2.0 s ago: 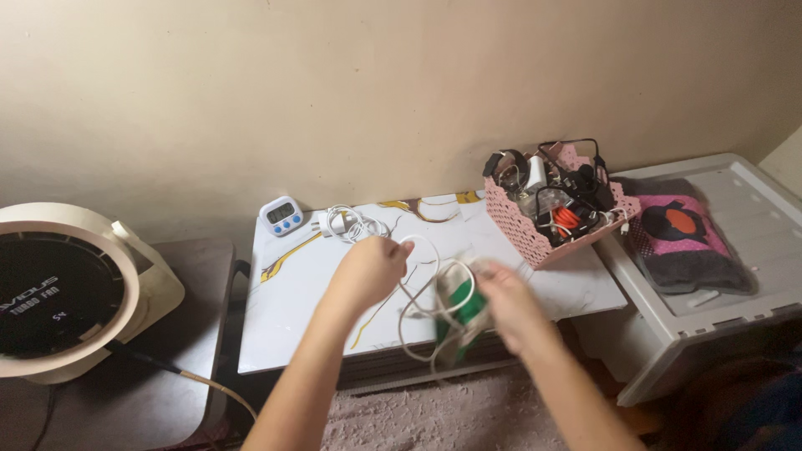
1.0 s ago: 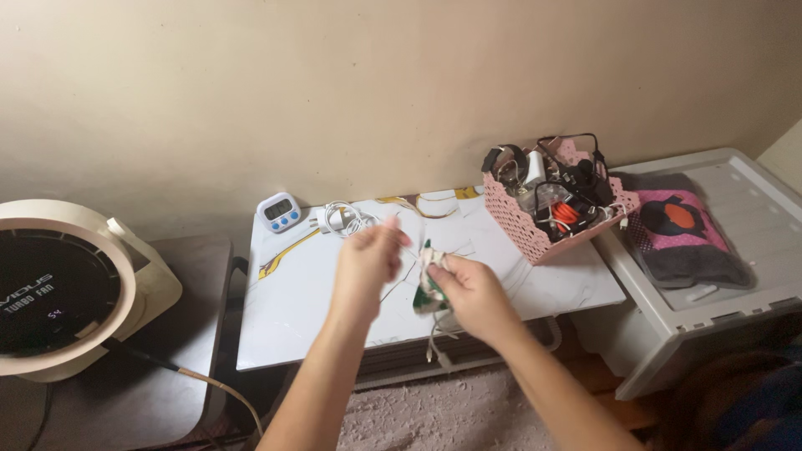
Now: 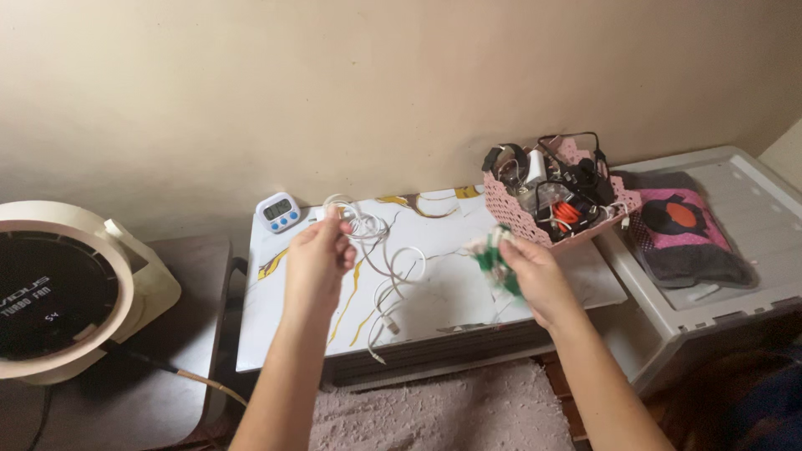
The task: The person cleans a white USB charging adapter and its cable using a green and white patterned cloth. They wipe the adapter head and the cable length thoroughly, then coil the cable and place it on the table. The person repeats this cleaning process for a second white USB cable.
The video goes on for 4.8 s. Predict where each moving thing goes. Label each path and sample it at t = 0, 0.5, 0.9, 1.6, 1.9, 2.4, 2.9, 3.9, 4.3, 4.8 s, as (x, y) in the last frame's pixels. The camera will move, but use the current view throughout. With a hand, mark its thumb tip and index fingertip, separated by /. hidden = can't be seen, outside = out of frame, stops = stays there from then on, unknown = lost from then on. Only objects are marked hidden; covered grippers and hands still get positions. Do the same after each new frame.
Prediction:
green and white patterned cloth: (496, 262) (425, 287) (458, 280) (447, 296) (471, 295) (449, 295) (429, 299) (490, 287) (431, 292) (441, 292)
white USB cable: (386, 273) (405, 248) (379, 251) (433, 287) (404, 317) (399, 278) (420, 291) (396, 266) (428, 307) (427, 279)
left hand: (335, 208)/(346, 234) (378, 206)/(391, 232) (297, 208)/(313, 229) (447, 268)/(434, 272) (428, 266)/(417, 272) (385, 252)/(390, 250) (412, 253)/(418, 262) (381, 252)/(383, 246) (415, 259)/(422, 251) (393, 256)/(394, 250)
right hand: (503, 244)/(486, 245) (422, 254)/(417, 264) (470, 275)/(465, 279) (457, 273)/(445, 275) (464, 280)/(455, 288) (471, 270)/(460, 279) (427, 287)/(416, 294) (506, 252)/(490, 259) (436, 260)/(423, 267) (467, 271)/(452, 279)

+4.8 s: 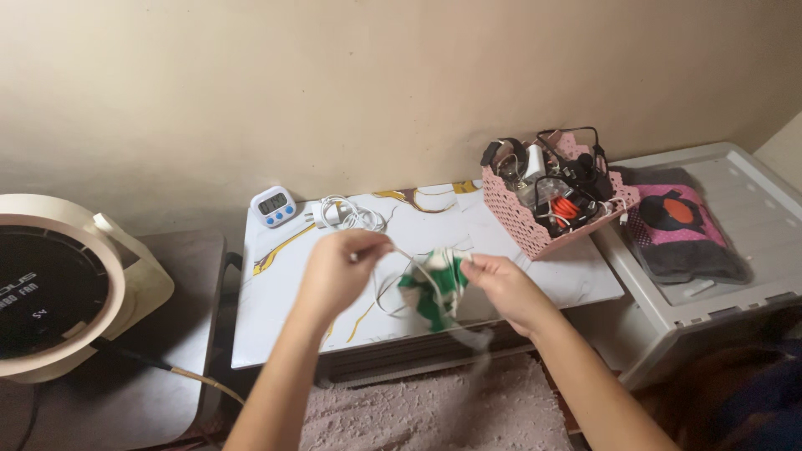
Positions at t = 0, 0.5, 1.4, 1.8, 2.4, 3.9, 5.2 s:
green and white patterned cloth: (434, 287) (421, 285) (445, 298) (462, 287) (421, 288) (410, 274) (461, 332)
white USB cable: (420, 273) (408, 270) (330, 303) (403, 276) (427, 274) (308, 322) (296, 306)
left hand: (385, 250)/(387, 243) (394, 251)/(395, 243) (420, 291)/(420, 275) (401, 273)/(389, 286) (408, 261)/(409, 266) (391, 272)/(397, 271) (396, 281)/(399, 278)
right hand: (460, 266)/(445, 274) (428, 275)/(422, 286) (451, 283)/(459, 296) (461, 268)/(459, 282) (432, 276)/(413, 274) (420, 272)/(410, 276) (448, 293)/(444, 314)

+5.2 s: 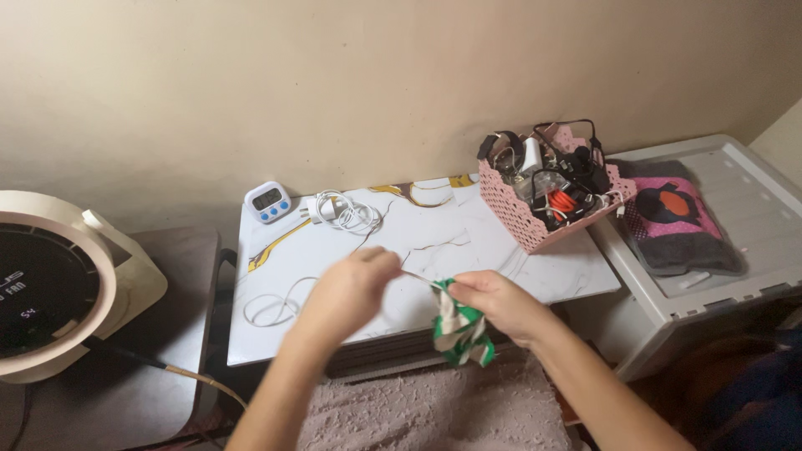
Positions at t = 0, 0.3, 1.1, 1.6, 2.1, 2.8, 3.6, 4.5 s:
green and white patterned cloth: (460, 326) (432, 320) (445, 327) (434, 318) (455, 278) (451, 297) (454, 280) (453, 291)
white USB cable: (294, 301) (310, 291) (286, 282) (317, 304) (399, 293) (340, 389) (354, 385) (348, 390)
left hand: (394, 275)/(397, 272) (399, 286)/(406, 282) (369, 275)/(371, 275) (423, 305)/(406, 291) (398, 278)/(405, 296) (432, 292)/(433, 299) (446, 292)/(443, 298) (440, 290)/(449, 294)
right hand: (446, 287)/(442, 308) (433, 290)/(420, 299) (433, 304)/(429, 312) (425, 292)/(422, 287) (471, 271)/(458, 260) (461, 275)/(446, 268) (461, 267)/(445, 269) (459, 274)/(452, 269)

